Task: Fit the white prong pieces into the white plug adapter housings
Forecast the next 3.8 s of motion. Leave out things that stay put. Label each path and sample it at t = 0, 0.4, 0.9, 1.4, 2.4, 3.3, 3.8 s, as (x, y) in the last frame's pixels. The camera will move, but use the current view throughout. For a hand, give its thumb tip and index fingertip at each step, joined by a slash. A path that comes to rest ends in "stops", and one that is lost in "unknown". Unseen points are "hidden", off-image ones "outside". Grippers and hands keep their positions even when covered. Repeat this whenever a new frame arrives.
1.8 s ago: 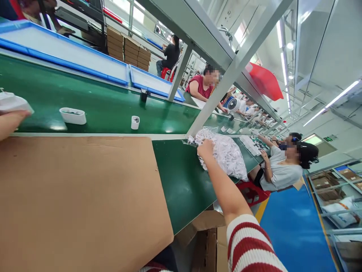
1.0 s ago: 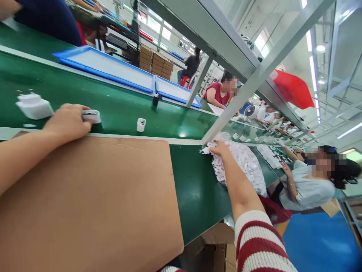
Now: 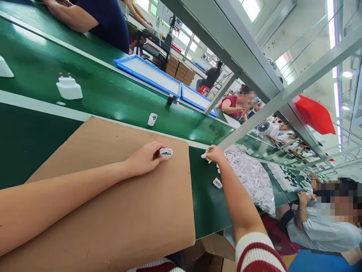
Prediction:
white adapter housing: (166, 153) (167, 156) (167, 156) (167, 154) (163, 155) (143, 113) (136, 113)
white adapter housing: (152, 119) (152, 119) (150, 122) (142, 140) (142, 140) (142, 140) (150, 144)
white prong piece: (206, 156) (181, 151) (188, 153) (177, 153) (165, 152) (144, 108) (136, 107)
white prong piece: hidden hidden hidden (208, 157) (208, 157) (206, 153) (191, 152)
left hand: (170, 157)/(168, 152) (162, 151)/(162, 141) (148, 125)/(146, 118) (172, 159)/(169, 153) (170, 159)/(163, 160) (150, 115)/(140, 110) (160, 152)/(154, 146)
right hand: (203, 156)/(206, 151) (178, 150)/(181, 147) (182, 155)/(182, 150) (178, 152)/(175, 148) (176, 156)/(164, 152) (203, 152)/(203, 149) (186, 151)/(188, 147)

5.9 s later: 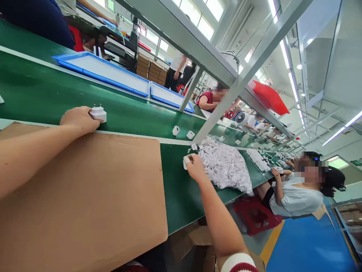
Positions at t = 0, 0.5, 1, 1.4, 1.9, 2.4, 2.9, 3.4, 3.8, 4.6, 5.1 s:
white adapter housing: (176, 131) (176, 131) (167, 129) (143, 157) (120, 158) (118, 159) (137, 159) (117, 118) (7, 102) stops
white adapter housing: (191, 135) (191, 135) (191, 135) (191, 135) (191, 135) (191, 135) (191, 135) (191, 135) (143, 126) (127, 155) (133, 163)
white prong piece: (187, 162) (167, 158) (172, 152) (165, 155) (145, 160) (144, 161) (145, 159) (117, 113) (109, 111) stops
white prong piece: hidden hidden hidden hidden hidden hidden hidden (190, 151) (173, 152) (152, 166) (142, 161)
left hand: (114, 115)/(101, 118) (160, 128)/(158, 121) (166, 132)/(166, 127) (149, 166)/(151, 155) (144, 165)/(143, 167) (143, 166)/(139, 170) (146, 161)/(144, 160) (130, 119)/(120, 118) (147, 133)/(145, 122) (135, 160)/(135, 155) (136, 167)/(137, 169)
right hand: (184, 157)/(183, 159) (162, 156)/(167, 148) (168, 150)/(169, 148) (161, 153)/(163, 149) (152, 162)/(139, 158) (150, 160)/(139, 160) (150, 157)/(148, 147) (194, 152)/(191, 145) (171, 148)/(170, 145) (143, 170)/(150, 157) (143, 162)/(141, 157)

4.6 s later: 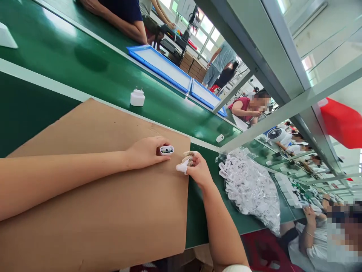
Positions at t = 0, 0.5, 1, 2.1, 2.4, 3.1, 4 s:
white adapter housing: (166, 150) (173, 162) (171, 162) (171, 130) (161, 109) (140, 99) (140, 99)
white adapter housing: (220, 138) (220, 138) (220, 138) (220, 138) (220, 138) (197, 126) (168, 159)
white prong piece: (183, 166) (176, 160) (173, 159) (174, 125) (163, 104) (141, 92) (141, 92)
white prong piece: hidden hidden hidden hidden (233, 165) (223, 163) (165, 152)
left hand: (171, 157)/(170, 150) (171, 165)/(169, 165) (171, 166)/(165, 167) (173, 132)/(170, 129) (169, 113)/(161, 106) (192, 129)/(189, 127) (175, 167)/(169, 167)
right hand: (176, 170)/(183, 156) (178, 161)/(177, 155) (182, 164)/(171, 158) (219, 169)/(223, 161) (219, 165)/(217, 156) (195, 158)/(203, 151) (180, 161)/(175, 156)

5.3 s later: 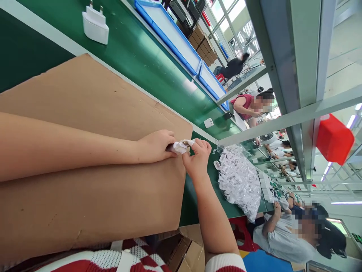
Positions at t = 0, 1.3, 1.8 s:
white adapter housing: (174, 149) (223, 105) (223, 105)
white adapter housing: (209, 122) (209, 122) (202, 114)
white prong piece: (180, 147) (217, 96) (217, 96)
white prong piece: hidden (209, 151) (195, 148)
left hand: (176, 153)/(168, 153) (183, 91)/(175, 76) (195, 116)/(195, 112)
right hand: (185, 151)/(181, 148) (207, 150)/(208, 145) (193, 148)/(195, 145)

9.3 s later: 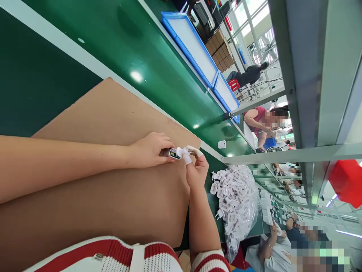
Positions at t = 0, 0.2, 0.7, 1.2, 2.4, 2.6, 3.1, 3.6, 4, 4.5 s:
white adapter housing: (174, 153) (170, 151) (173, 157) (189, 174) (216, 127) stops
white adapter housing: (222, 144) (222, 144) (222, 144) (222, 144) (222, 144) (222, 144) (200, 134) (185, 163) (179, 162) (179, 162)
white prong piece: (183, 153) (176, 151) (179, 160) (193, 173) (224, 123) stops
white prong piece: hidden hidden hidden hidden (217, 173) (211, 164) (205, 170) (194, 167) (186, 163) (185, 161)
left hand: (176, 159)/(173, 155) (175, 159)/(172, 156) (175, 159)/(172, 156) (177, 160)/(172, 157) (191, 101)/(175, 77) (200, 122)/(203, 101) (196, 136)/(196, 131) (187, 169)/(179, 165) (183, 167)/(176, 166) (182, 167)/(175, 166)
right hand: (185, 153)/(186, 148) (181, 155)/(180, 150) (185, 159)/(179, 151) (184, 160)/(178, 150) (217, 176)/(218, 168) (211, 166)/(210, 158) (206, 170)/(205, 163) (195, 166)/(194, 158) (189, 163)/(183, 158) (189, 163)/(183, 159)

